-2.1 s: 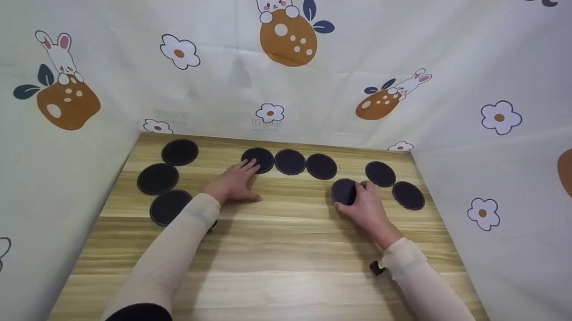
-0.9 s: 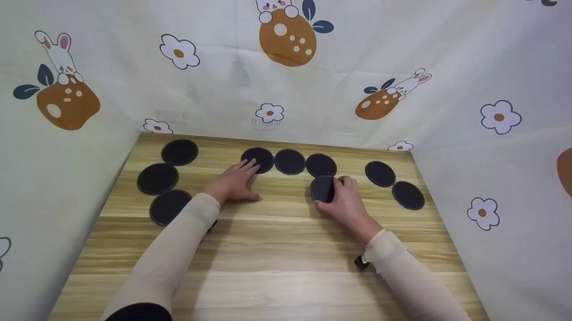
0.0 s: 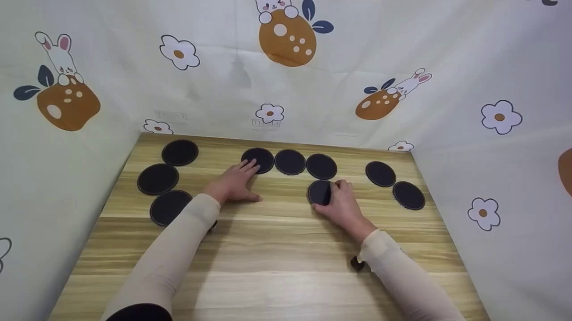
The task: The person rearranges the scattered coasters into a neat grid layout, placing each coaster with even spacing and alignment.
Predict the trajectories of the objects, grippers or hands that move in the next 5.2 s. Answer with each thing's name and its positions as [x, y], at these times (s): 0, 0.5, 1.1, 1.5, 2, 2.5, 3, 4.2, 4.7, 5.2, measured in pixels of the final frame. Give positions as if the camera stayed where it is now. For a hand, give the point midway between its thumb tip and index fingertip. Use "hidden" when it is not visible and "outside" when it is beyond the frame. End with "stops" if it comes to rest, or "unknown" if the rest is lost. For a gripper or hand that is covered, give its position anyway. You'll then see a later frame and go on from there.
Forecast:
right hand: [318, 198] [318, 197] [318, 195] [318, 196] [336, 192] [365, 189] [390, 188] [405, 189] [400, 192] [400, 194]

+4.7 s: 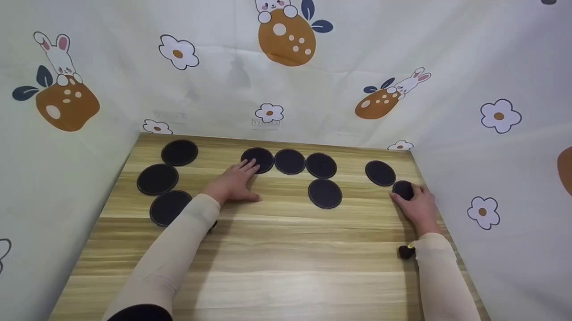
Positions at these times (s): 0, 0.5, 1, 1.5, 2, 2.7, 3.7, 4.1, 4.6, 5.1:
round black coaster: [408, 194] [406, 194] [402, 192] [391, 186] [375, 182] [353, 179] [325, 179] [312, 182] [297, 184] [291, 185]
right hand: [400, 191] [400, 193] [395, 192] [385, 187] [368, 183] [346, 181] [316, 182] [304, 184] [290, 187] [282, 188]

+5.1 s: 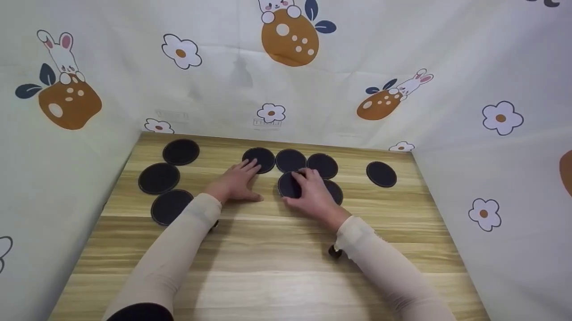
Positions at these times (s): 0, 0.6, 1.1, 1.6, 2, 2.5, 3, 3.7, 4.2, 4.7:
right hand: [284, 188] [281, 189] [280, 190] [280, 190] [281, 191] [281, 190] [282, 189] [315, 179] unknown

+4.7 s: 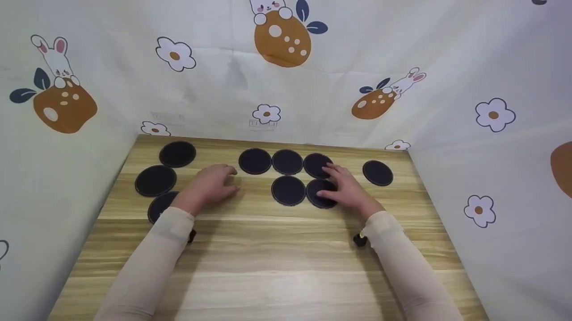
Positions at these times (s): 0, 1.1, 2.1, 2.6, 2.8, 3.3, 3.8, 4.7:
round black coaster: [168, 210] [168, 210] [170, 208] [171, 208] [172, 206] [195, 194] [219, 191] [249, 188]
left hand: [234, 183] [180, 193] [172, 206] [172, 209] [173, 208] [194, 197] [219, 194] [248, 188]

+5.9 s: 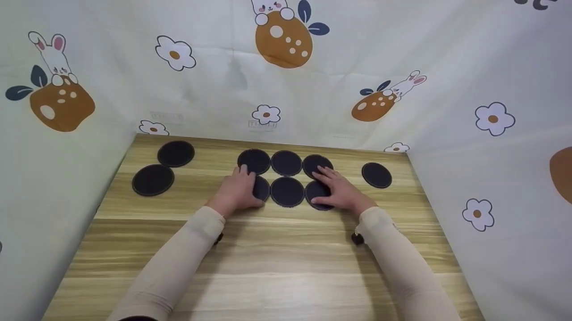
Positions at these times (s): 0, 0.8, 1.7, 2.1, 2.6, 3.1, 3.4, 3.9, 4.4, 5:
round black coaster: [153, 180] [153, 180] [153, 180] [153, 180] [153, 180] [153, 180] [154, 180] [156, 178] [160, 181] [193, 187]
left hand: [255, 192] [254, 191] [246, 186] [223, 179] [178, 172] [155, 170] [155, 172] [159, 178] [161, 185] [194, 190]

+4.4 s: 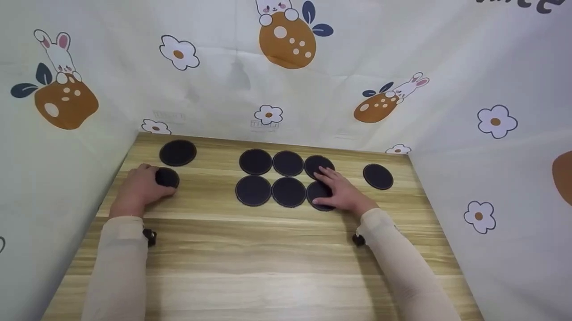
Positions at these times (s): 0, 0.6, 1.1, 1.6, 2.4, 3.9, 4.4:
round black coaster: [162, 180] [195, 187] [223, 199] [242, 210] [252, 224] stops
left hand: [163, 183] [196, 189] [224, 202] [244, 213] [257, 228] stops

